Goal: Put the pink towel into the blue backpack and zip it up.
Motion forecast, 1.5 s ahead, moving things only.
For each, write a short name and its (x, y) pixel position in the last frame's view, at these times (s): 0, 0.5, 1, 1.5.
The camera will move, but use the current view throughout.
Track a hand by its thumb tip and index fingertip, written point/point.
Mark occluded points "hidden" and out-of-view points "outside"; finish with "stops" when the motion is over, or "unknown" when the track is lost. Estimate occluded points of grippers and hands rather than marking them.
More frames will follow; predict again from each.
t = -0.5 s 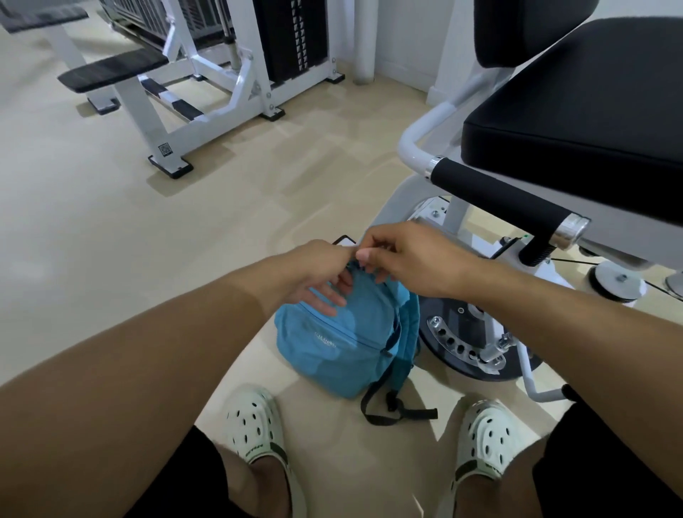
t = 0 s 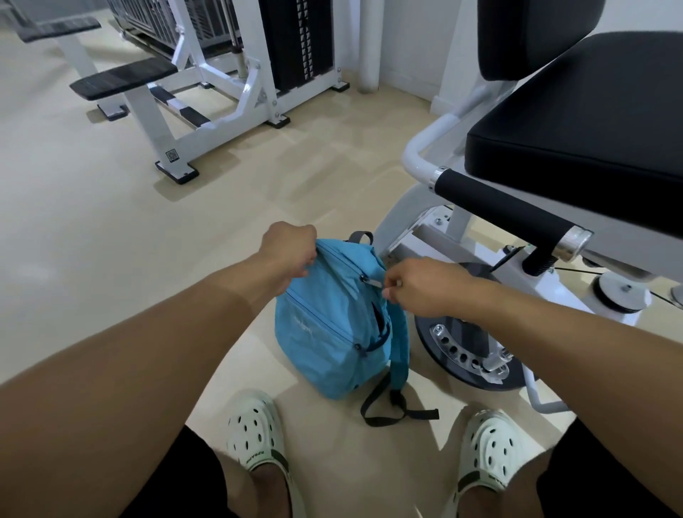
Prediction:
left hand: (310, 237)/(317, 248) (285, 225)/(288, 230) (317, 229)/(319, 247) (351, 257)/(338, 258)
right hand: (384, 287)/(393, 298) (391, 352)/(398, 357) (362, 320)/(384, 305) (399, 276)/(419, 271)

